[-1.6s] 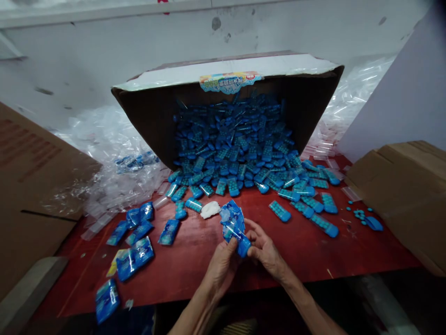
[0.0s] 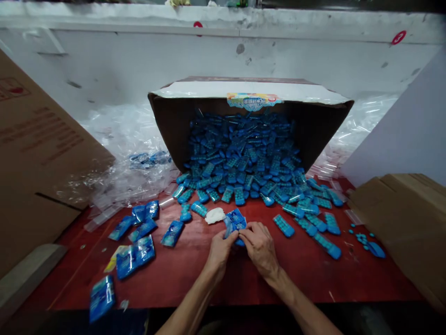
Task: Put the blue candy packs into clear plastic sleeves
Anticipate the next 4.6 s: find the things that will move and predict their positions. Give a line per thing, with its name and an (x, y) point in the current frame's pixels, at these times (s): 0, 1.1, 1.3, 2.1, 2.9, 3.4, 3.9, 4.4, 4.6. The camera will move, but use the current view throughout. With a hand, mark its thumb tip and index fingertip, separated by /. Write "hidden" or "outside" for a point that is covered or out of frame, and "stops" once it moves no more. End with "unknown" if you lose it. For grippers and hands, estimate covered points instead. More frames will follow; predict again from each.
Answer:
blue candy pack: (284, 225) (279, 222) (278, 222) (278, 225) (262, 244) (260, 248) (251, 248) stops
blue printed plastic sleeve: (236, 233) (242, 236) (240, 234) (244, 239) (240, 238) (240, 240) (238, 238) (244, 241) (245, 241)
left hand: (239, 232)/(239, 235) (242, 231)/(242, 240) (238, 232)/(239, 242) (241, 233)/(243, 240) (233, 234)/(236, 242) (234, 233)/(237, 234) (243, 235)/(245, 237) (246, 248)/(253, 239) (247, 246)/(254, 238)
right hand: (243, 234)/(239, 231) (269, 228)/(273, 220) (280, 229)/(279, 220) (254, 231)/(253, 224) (262, 252)/(255, 238) (261, 255)/(254, 240) (251, 257)/(246, 242) (258, 261)/(249, 226) (259, 256)/(248, 228)

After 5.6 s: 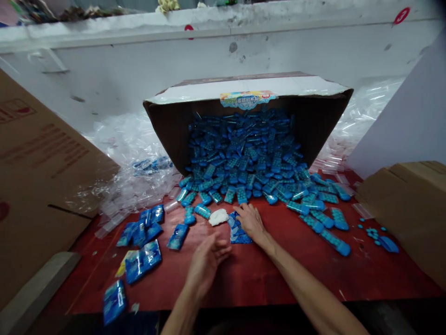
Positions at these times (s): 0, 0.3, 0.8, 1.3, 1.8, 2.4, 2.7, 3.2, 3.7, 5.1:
blue candy pack: (203, 211) (203, 211) (203, 211) (203, 211) (203, 211) (203, 211) (203, 211) (203, 211) (220, 206) hidden
left hand: (216, 237)/(219, 234) (241, 252)/(245, 238) (217, 230)/(218, 220) (159, 248)/(156, 243) (165, 213)/(169, 206) (155, 210)/(157, 208) (185, 211)/(185, 207) (224, 230)/(226, 218) unknown
right hand: (238, 217)/(234, 212) (241, 218)/(240, 217) (242, 216)/(241, 215) (243, 215)/(239, 212) (185, 229)/(178, 223) (175, 214)/(173, 205) (199, 202)/(197, 197) (228, 182)/(224, 184) (225, 207)/(227, 203) (223, 218)/(222, 220)

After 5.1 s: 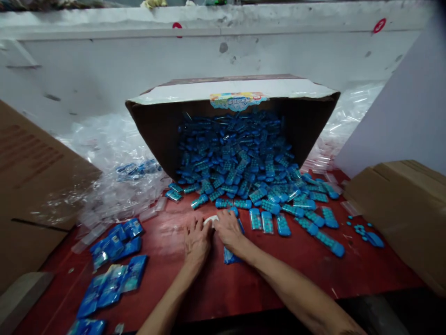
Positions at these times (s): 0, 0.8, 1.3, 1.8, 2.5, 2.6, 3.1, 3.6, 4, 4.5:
blue candy pack: (256, 219) (256, 219) (256, 219) (256, 219) (256, 214) (256, 213) (252, 233) (254, 236) (251, 243) (251, 244)
left hand: (208, 229)/(211, 220) (230, 252)/(231, 253) (240, 240)/(239, 245) (240, 238)/(242, 238) (233, 241)/(233, 248) (232, 241)/(233, 247) stops
right hand: (216, 222)/(215, 225) (242, 241)/(242, 244) (243, 238)/(241, 243) (246, 238)/(247, 249) (252, 216)/(252, 208) (253, 215)/(252, 207) (257, 224)/(255, 217) (258, 231)/(258, 222) (255, 243)/(261, 234) (255, 245)/(262, 236)

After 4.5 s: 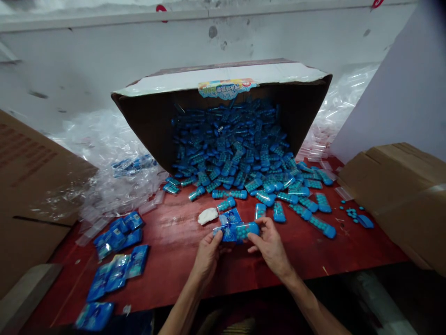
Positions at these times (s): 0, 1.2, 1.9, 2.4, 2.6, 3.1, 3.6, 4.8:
blue candy pack: (245, 231) (237, 236) (233, 241) (230, 241) (170, 238) (148, 232) stops
blue printed plastic sleeve: (225, 234) (232, 233) (231, 240) (228, 240) (170, 238) (148, 232) stops
left hand: (225, 232)/(228, 233) (235, 238)/(241, 233) (233, 245)/(240, 236) (228, 240)/(234, 237) (162, 241)/(177, 232) (223, 237)/(222, 235) (229, 232)/(230, 234) (229, 232)/(231, 241)
right hand: (249, 232)/(256, 223) (243, 245)/(239, 226) (241, 261)/(233, 232) (239, 255)/(234, 234) (240, 234)/(237, 225) (237, 227)/(237, 229) (234, 233)/(231, 224) (265, 213)/(256, 207)

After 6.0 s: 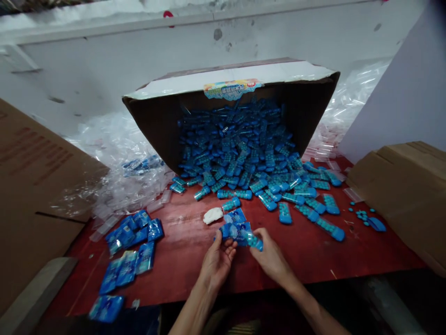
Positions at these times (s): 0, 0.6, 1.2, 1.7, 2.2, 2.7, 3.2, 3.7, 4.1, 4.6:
blue candy pack: (251, 240) (250, 236) (248, 239) (242, 240) (241, 244) (239, 242) (166, 245) stops
blue printed plastic sleeve: (231, 233) (228, 234) (226, 234) (230, 234) (238, 242) (237, 240) (165, 245) stops
left hand: (223, 231)/(226, 237) (227, 232)/(231, 239) (226, 232)/(229, 236) (233, 233)/(236, 234) (238, 247)/(247, 236) (241, 241)/(246, 234) (175, 250)/(184, 244) (231, 236)/(233, 240) (230, 234)/(232, 238) (238, 227)/(241, 229)
right hand: (254, 246)/(253, 237) (251, 239)/(251, 231) (252, 243)/(249, 231) (247, 248)/(239, 235) (252, 254)/(245, 221) (250, 250)/(244, 229) (245, 232)/(242, 229) (245, 229)/(244, 231) (243, 230)/(244, 233) (243, 227)/(242, 220)

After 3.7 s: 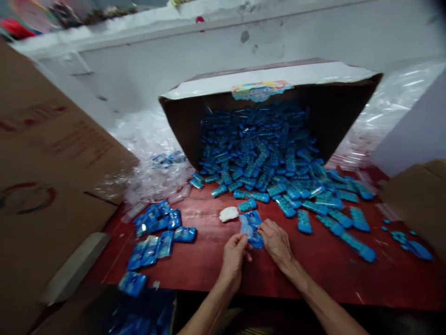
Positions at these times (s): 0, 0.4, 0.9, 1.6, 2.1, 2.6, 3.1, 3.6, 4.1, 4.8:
blue candy pack: (285, 207) (285, 207) (285, 207) (285, 207) (276, 213) (268, 236) (265, 241) (262, 242) (259, 244) (258, 252)
blue printed plastic sleeve: (252, 235) (256, 241) (252, 228) (255, 230) (254, 231) (249, 229) (251, 233) (250, 234) (254, 240) (254, 249)
left hand: (247, 235)/(248, 239) (246, 233)/(247, 237) (255, 227)/(256, 229) (255, 229)/(257, 234) (243, 229)/(244, 235) (244, 227)/(247, 234) (249, 229)/(251, 230) (251, 238)/(255, 235) (257, 246)/(264, 237) (262, 253)/(268, 248)
right hand: (260, 230)/(259, 232) (258, 231)/(258, 233) (259, 228)/(259, 221) (264, 218)/(266, 225) (276, 219)/(275, 211) (269, 243)/(264, 232) (267, 248)/(260, 238) (267, 251)/(263, 235) (267, 262)/(264, 222) (267, 269)/(259, 230)

